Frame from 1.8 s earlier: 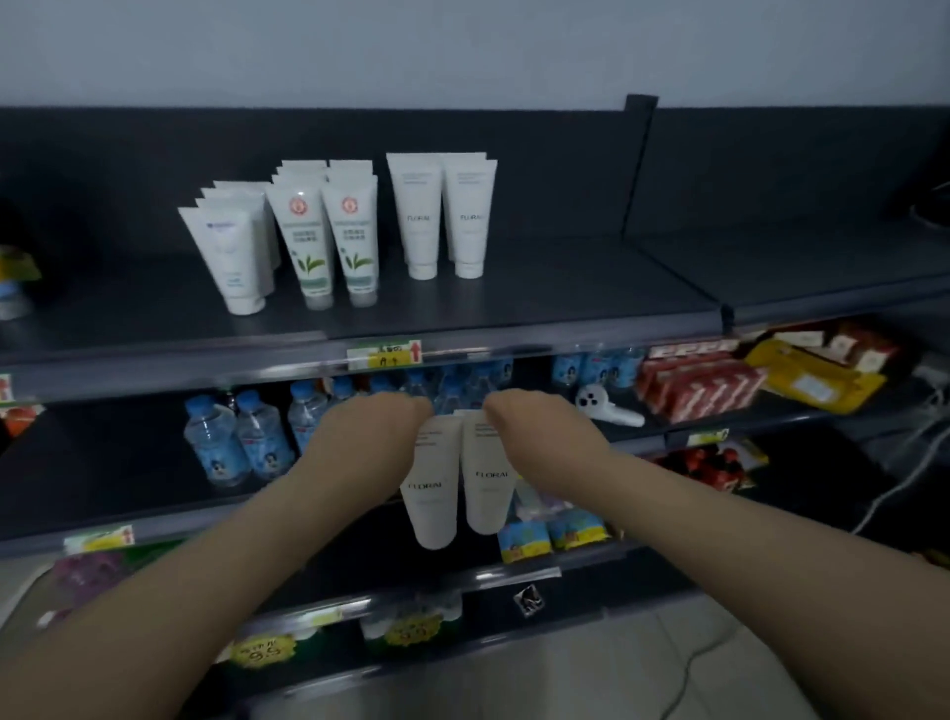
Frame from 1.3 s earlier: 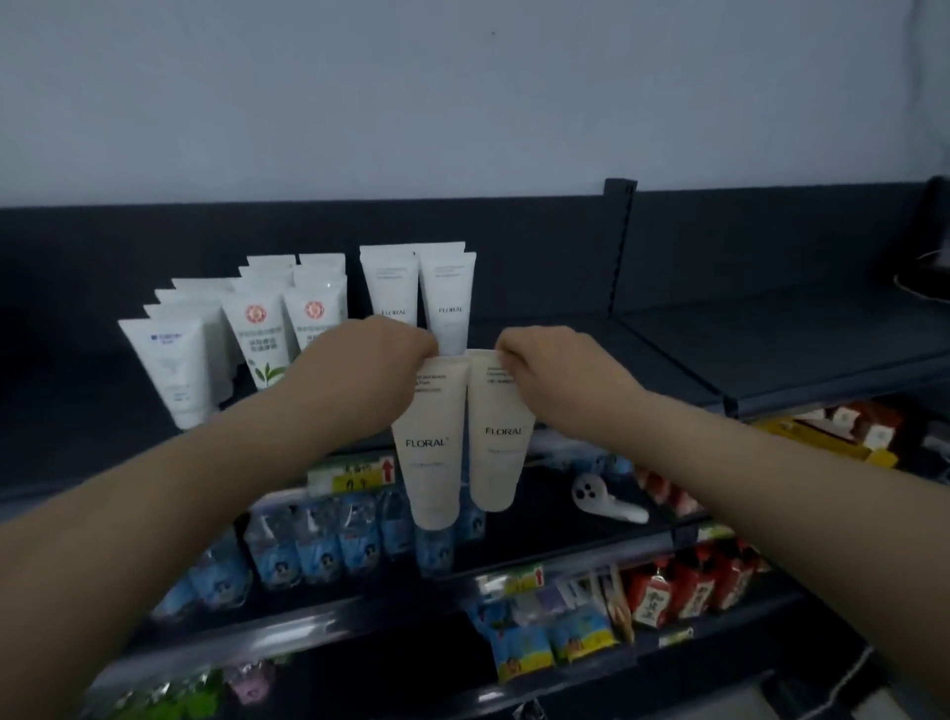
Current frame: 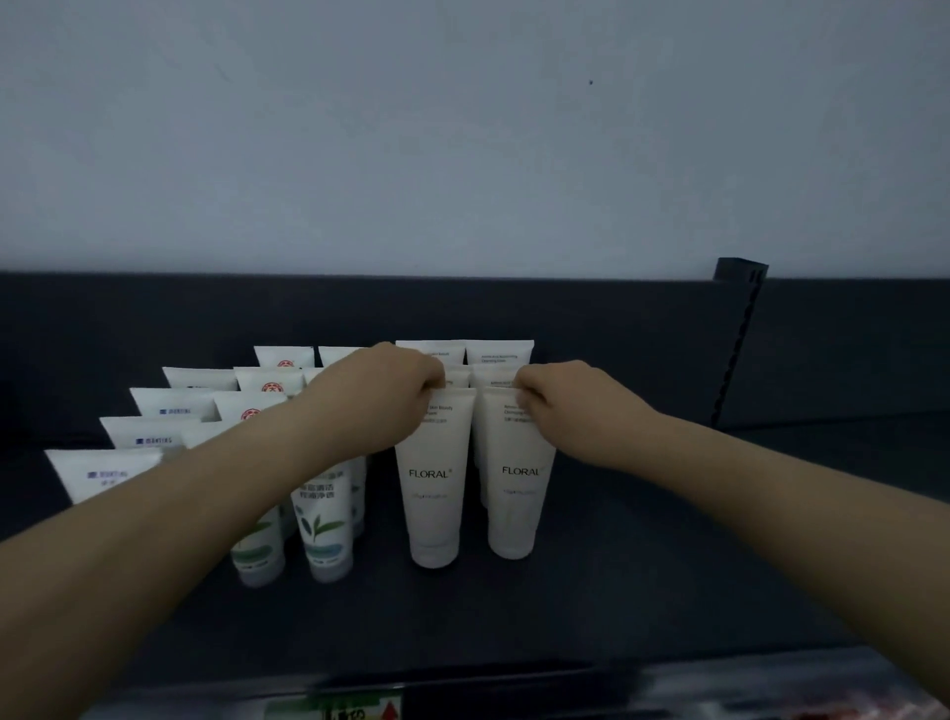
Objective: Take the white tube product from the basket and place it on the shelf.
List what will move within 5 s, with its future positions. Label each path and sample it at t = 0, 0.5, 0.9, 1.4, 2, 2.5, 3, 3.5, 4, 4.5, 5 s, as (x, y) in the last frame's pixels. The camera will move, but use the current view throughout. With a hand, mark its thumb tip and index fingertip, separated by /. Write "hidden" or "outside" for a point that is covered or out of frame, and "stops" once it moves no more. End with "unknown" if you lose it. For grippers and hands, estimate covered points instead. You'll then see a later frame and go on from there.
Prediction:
left hand: (421, 377)/(435, 391) (432, 390)/(442, 394) (439, 428)/(434, 372) (208, 569)/(187, 473) unknown
right hand: (519, 387)/(534, 413) (507, 398)/(493, 373) (485, 403)/(462, 365) (254, 527)/(212, 433) unknown

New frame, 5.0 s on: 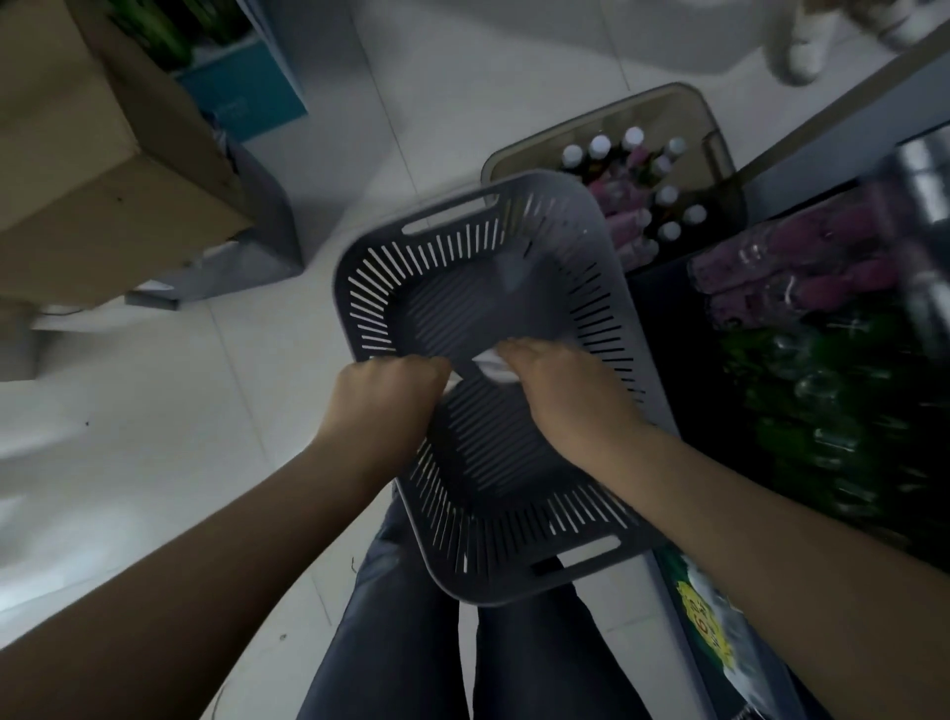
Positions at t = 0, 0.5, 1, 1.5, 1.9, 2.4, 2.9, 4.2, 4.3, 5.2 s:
white FLORAL tube: (451, 382) (465, 420) outside hidden hidden hidden hidden hidden hidden hidden
white FLORAL tube: (496, 365) (545, 432) outside hidden hidden hidden hidden hidden hidden hidden
left hand: (421, 384)/(436, 368) (411, 414)/(460, 386) outside unknown
right hand: (516, 362)/(492, 337) (610, 452)/(584, 433) outside unknown

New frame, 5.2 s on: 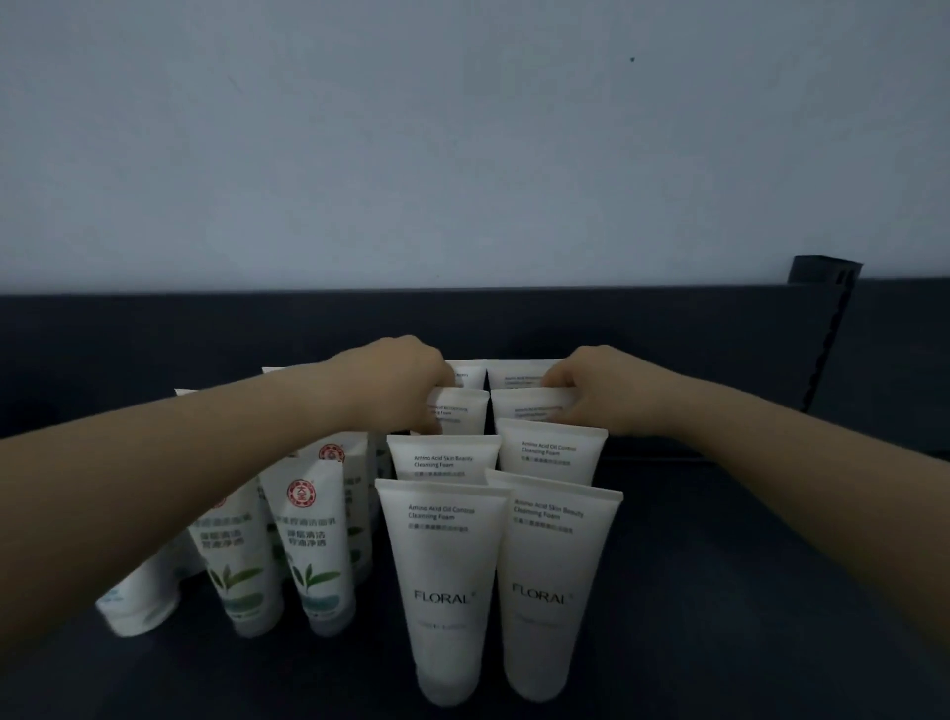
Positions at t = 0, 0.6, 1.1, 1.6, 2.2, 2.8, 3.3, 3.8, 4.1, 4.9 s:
white FLORAL tube: (444, 460) (444, 460) (444, 460) (462, 454) (463, 444) (459, 433) stops
white FLORAL tube: (549, 453) (549, 453) (549, 453) (525, 452) (528, 441) (522, 437) stops
white FLORAL tube: (444, 592) (444, 592) (444, 592) (444, 592) (444, 592) (444, 592) (446, 592) (446, 559) (444, 550) (453, 551)
white FLORAL tube: (548, 586) (548, 586) (548, 586) (548, 586) (548, 586) (548, 586) (541, 582) (549, 552) (548, 546) (575, 563)
white FLORAL tube: (530, 405) (519, 403) (501, 416) stops
left hand: (447, 431)/(437, 418) (444, 428)/(427, 411) (485, 431)/(471, 413) (462, 474)/(449, 453) (462, 456)/(450, 432) (453, 422)/(474, 386) (472, 553)/(468, 507) (457, 527)/(443, 495) (453, 519)/(434, 489) (278, 390)/(298, 357)
right hand: (534, 421)/(553, 422) (540, 418)/(565, 415) (520, 427)/(518, 413) (535, 467)/(560, 461) (533, 456)/(534, 430) (523, 421)/(507, 397) (518, 563)/(533, 535) (530, 528)/(547, 505) (531, 521)/(543, 496) (374, 367)/(366, 354)

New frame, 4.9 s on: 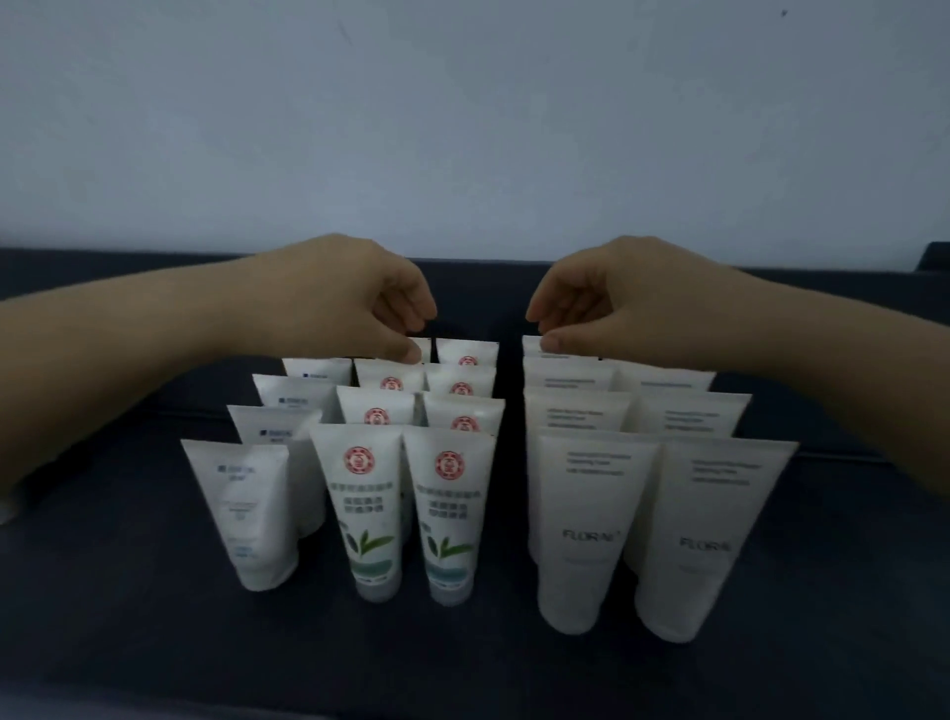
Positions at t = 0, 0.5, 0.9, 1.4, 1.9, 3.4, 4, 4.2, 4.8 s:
white tube with green leaf print: (377, 407) (381, 409) (393, 408) (396, 406) (412, 404) (412, 404) hidden hidden hidden
white tube with green leaf print: (463, 414) (449, 412) (450, 410) (449, 409) (408, 408) (408, 408) hidden hidden hidden
left hand: (424, 359)/(442, 325) (376, 421)/(388, 401) (389, 419)/(396, 402) (383, 417)/(396, 393) (368, 489)/(379, 449) (240, 353)/(245, 345) (244, 414)/(245, 417) stops
right hand: (533, 339)/(521, 325) (440, 422)/(440, 401) (447, 418)/(456, 410) (445, 418)/(457, 400) (408, 489)/(425, 463) (301, 394)/(293, 367) (293, 414)/(302, 408) stops

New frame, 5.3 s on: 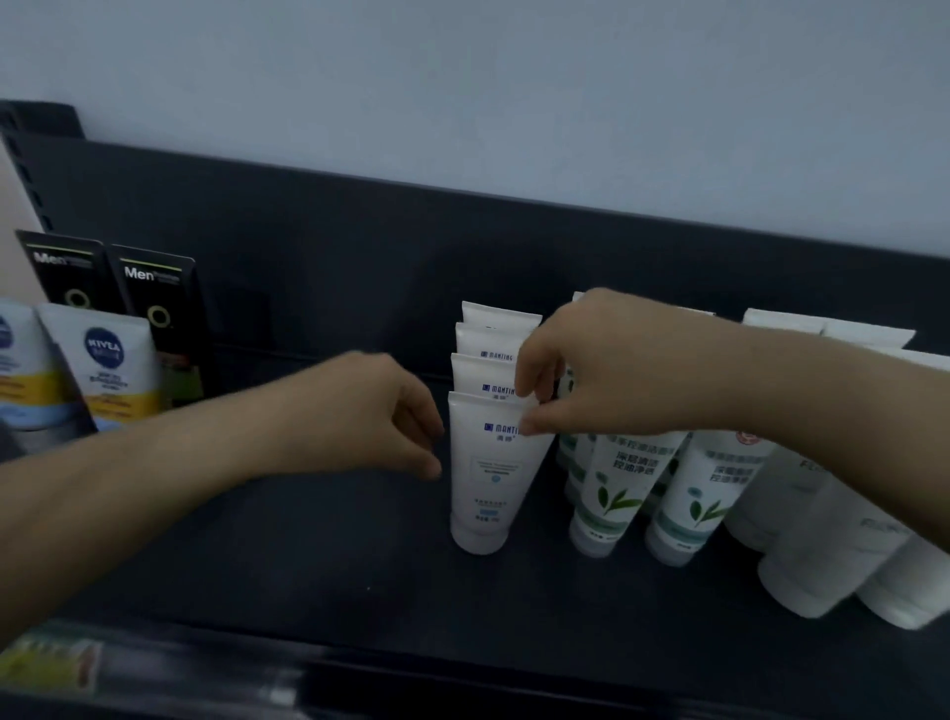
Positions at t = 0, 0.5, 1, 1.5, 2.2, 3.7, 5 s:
Nivea Men tube with yellow band: (114, 379) (114, 379) (114, 379) (114, 379) (114, 379) (114, 379) outside
left hand: (445, 475)/(450, 443) (481, 501)/(467, 471) (474, 496)/(468, 453) (417, 460)/(405, 399) outside outside (37, 450)/(70, 395)
right hand: (503, 421)/(509, 396) (514, 423)/(526, 407) (510, 427)/(495, 391) (523, 408)/(508, 358) outside (100, 523)/(165, 466) (109, 462)/(160, 415)

